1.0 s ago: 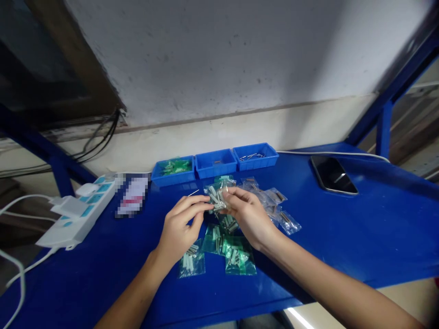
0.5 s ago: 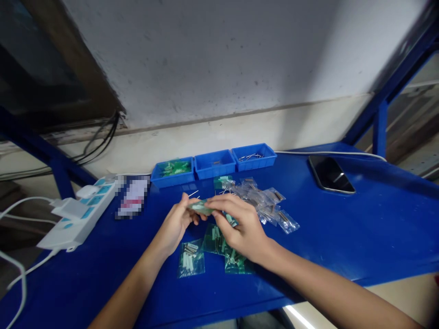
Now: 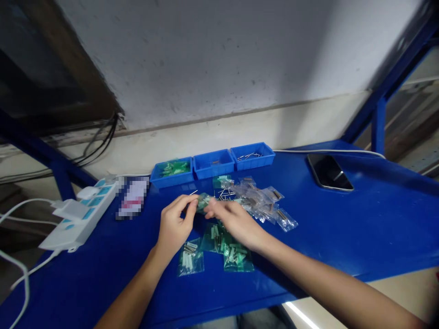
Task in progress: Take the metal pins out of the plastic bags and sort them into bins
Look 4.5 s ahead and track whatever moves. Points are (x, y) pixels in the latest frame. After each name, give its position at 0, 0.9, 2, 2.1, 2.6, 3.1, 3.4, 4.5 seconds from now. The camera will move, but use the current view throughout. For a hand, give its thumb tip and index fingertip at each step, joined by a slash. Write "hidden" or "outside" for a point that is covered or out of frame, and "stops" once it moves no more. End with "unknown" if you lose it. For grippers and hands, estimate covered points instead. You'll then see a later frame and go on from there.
small green plastic bag of pins: (204, 204) (205, 203) (220, 197) (218, 197) (209, 196) (220, 210) (213, 211) (207, 206)
left hand: (196, 203)/(201, 201) (197, 197)/(209, 212) (209, 215)/(217, 204) (204, 209)/(214, 207) (198, 200)/(202, 208) (208, 211)/(215, 202) (203, 201)/(212, 212) (199, 198)/(205, 207)
right hand: (211, 200)/(205, 215) (216, 210)/(201, 202) (217, 196)/(215, 196) (219, 198)/(218, 191) (219, 209)/(216, 183) (219, 192)/(219, 188) (217, 209)/(209, 209) (222, 214)/(198, 207)

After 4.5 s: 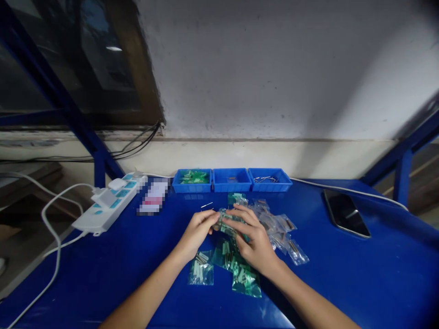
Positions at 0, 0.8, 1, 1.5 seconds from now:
small green plastic bag of pins: (227, 222) (232, 215) (228, 224) (233, 214)
left hand: (220, 212)/(223, 222) (220, 213)/(227, 219) (219, 212)/(225, 219) (224, 223)/(233, 217)
right hand: (240, 232)/(220, 221) (236, 219)/(231, 211) (238, 231)/(224, 218) (238, 212)/(229, 213)

